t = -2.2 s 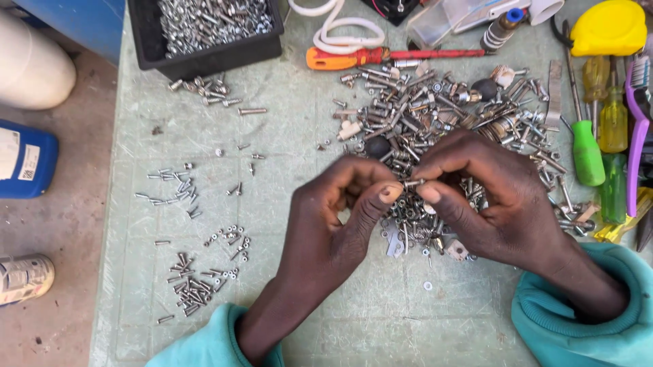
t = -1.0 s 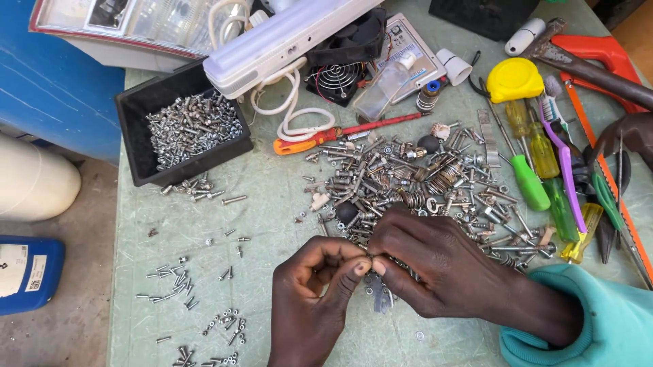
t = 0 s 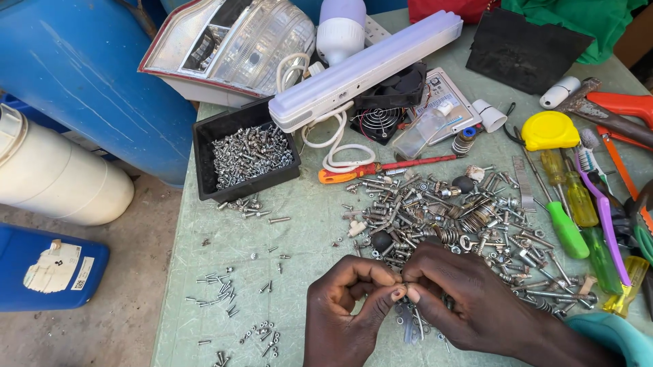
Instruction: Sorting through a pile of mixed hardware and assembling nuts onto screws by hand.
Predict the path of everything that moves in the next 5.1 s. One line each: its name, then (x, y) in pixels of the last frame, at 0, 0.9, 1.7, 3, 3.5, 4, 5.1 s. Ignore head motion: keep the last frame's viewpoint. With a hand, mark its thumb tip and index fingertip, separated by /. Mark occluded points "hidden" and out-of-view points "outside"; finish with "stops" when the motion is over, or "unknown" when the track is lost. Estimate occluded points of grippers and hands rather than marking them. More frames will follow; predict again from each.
small silver screw with nut: (404, 284) (405, 281) (403, 283) (405, 275) (404, 268) hidden (239, 284)
left hand: (403, 285)/(392, 283) (402, 285)/(399, 286) (398, 287)/(394, 288) (400, 283)/(398, 287) (400, 293)/(397, 295) (358, 354)/(361, 346) outside
right hand: (408, 290)/(413, 291) (408, 289)/(409, 282) (408, 291)/(408, 283) (410, 283)/(411, 277) (414, 295)/(410, 292) (365, 291)/(400, 311) (252, 364)/(240, 363)

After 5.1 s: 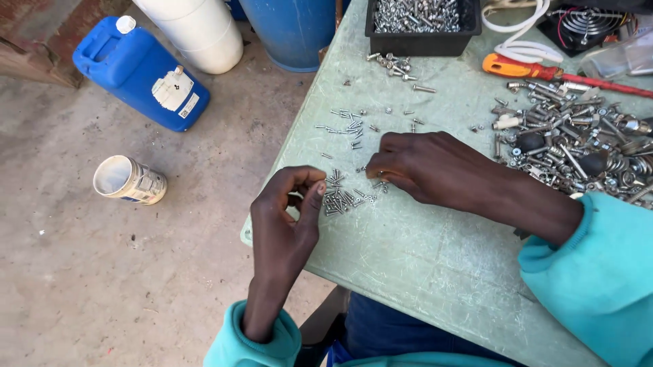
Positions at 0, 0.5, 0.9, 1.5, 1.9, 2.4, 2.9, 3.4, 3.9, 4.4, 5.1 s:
small silver machine screw: hidden hidden hidden hidden hidden (497, 120) (499, 135) (499, 137) (495, 144) (496, 126) (495, 142)
tiny silver hex nut: hidden hidden hidden hidden hidden (520, 124) (504, 134) (504, 137) (496, 147) (501, 137) hidden
left hand: (321, 183)/(323, 178) (371, 189)/(377, 181) (377, 168)/(382, 164) (387, 172)/(394, 168) (443, 164)/(443, 161) (503, 130)/(489, 116) (492, 135)/(479, 129) (493, 133)/(478, 132) (475, 154)/(482, 145) (473, 135)/(481, 136) (475, 150)/(486, 144)
right hand: (383, 180)/(369, 178) (410, 176)/(403, 180) (407, 165)/(411, 170) (420, 164)/(422, 165) (478, 160)/(470, 155) (520, 132)/(518, 120) (512, 137)/(504, 130) (512, 142)/(504, 130) (501, 144)/(501, 148) (509, 135)/(503, 142) (500, 147)/(496, 140)

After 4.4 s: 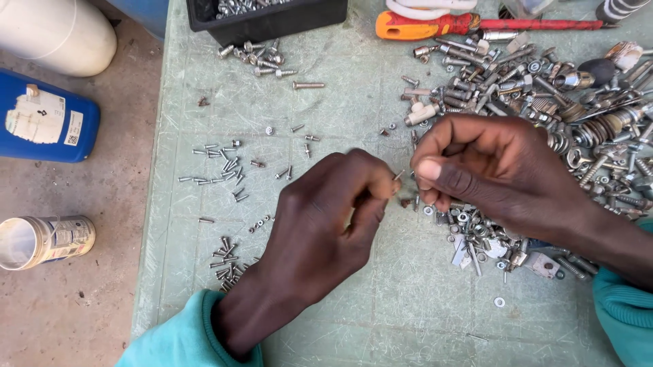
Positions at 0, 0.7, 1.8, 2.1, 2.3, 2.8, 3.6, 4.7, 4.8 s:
small silver machine screw: (398, 175) (404, 188) (409, 190) (414, 187) (400, 175) (405, 176) stops
tiny silver hex nut: (412, 173) hidden hidden hidden (421, 153) (413, 173) stops
left hand: (372, 189)/(379, 200) (381, 204)/(390, 205) (406, 196)/(384, 202) (379, 218)/(388, 226) (370, 202)/(380, 202) (383, 192)/(377, 192) (374, 204)/(382, 207) (371, 201)/(375, 218) (371, 199)/(375, 216)
right hand: (421, 172)/(417, 178) (415, 185)/(406, 184) (412, 183)/(411, 182) (423, 184)/(412, 190) (433, 159)/(420, 147) (422, 179)/(412, 167) (417, 178)/(408, 167) (474, 172)/(421, 160) (453, 179)/(414, 167)

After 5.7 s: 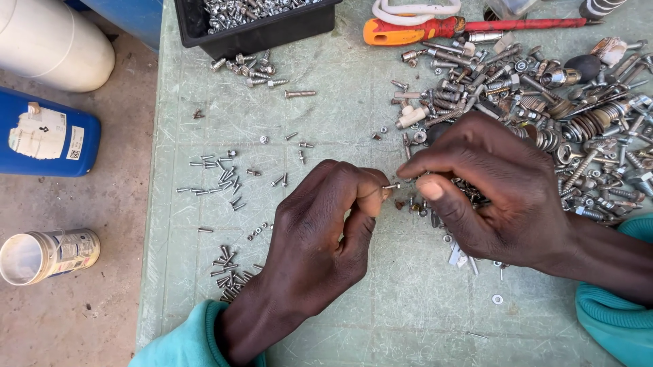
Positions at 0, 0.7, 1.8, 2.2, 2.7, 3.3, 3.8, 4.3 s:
left hand: (364, 195)/(369, 212) (390, 191)/(392, 196) (393, 196)/(384, 195) (396, 201)/(383, 190) (384, 186)/(389, 204) (395, 199)/(388, 199) (397, 200)/(387, 199) (394, 197)/(385, 205)
right hand: (426, 180)/(402, 169) (403, 185)/(409, 171) stops

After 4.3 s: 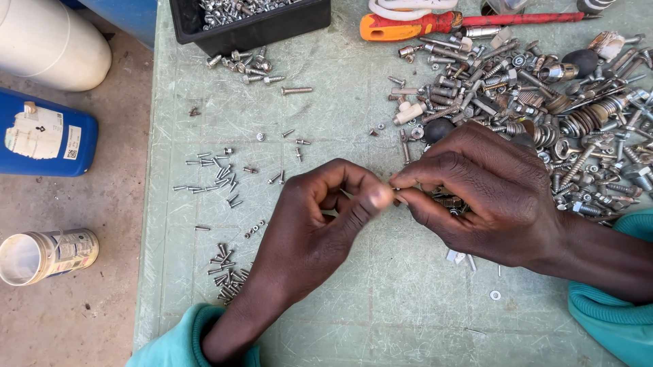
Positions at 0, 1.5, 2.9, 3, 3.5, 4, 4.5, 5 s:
small silver machine screw: (395, 190) (394, 191) (287, 203) (287, 203) (287, 203) (287, 203) hidden hidden
tiny silver hex nut: (396, 190) (395, 191) (288, 201) (288, 201) (288, 201) (288, 201) hidden hidden
tiny silver hex nut: hidden hidden hidden hidden hidden hidden (452, 155) (430, 144)
left hand: (389, 195)/(381, 203) (391, 197)/(384, 200) (212, 279)/(191, 271) (203, 279)/(186, 278) (276, 272)/(277, 263) (275, 272)/(274, 276) (379, 152)/(380, 128) (406, 157)/(402, 142)
right hand: (397, 187)/(399, 178) (399, 189)/(399, 180) (327, 227)/(317, 199) (319, 255)/(308, 240) (306, 251)/(318, 241) (385, 235)/(411, 241) (467, 169)/(453, 155) (442, 151)/(426, 143)

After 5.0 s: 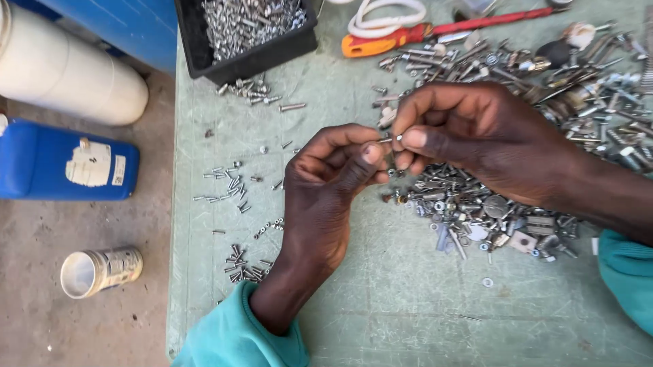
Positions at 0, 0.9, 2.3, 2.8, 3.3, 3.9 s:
small silver machine screw: (385, 141) (385, 146) (391, 154) (388, 164) (394, 155) (388, 166)
tiny silver hex nut: (399, 138) (392, 145) (402, 149) (401, 160) (405, 153) (395, 162)
left hand: (377, 150)/(376, 138) (379, 155)/(370, 141) (387, 165)/(365, 168) (374, 179)/(363, 201) (383, 162)/(382, 142) (377, 171)/(383, 169)
right hand: (409, 142)/(397, 137) (396, 144)/(390, 145) (403, 161)/(405, 142) (413, 173)/(397, 149) (400, 165)/(400, 138) (401, 174)/(393, 146)

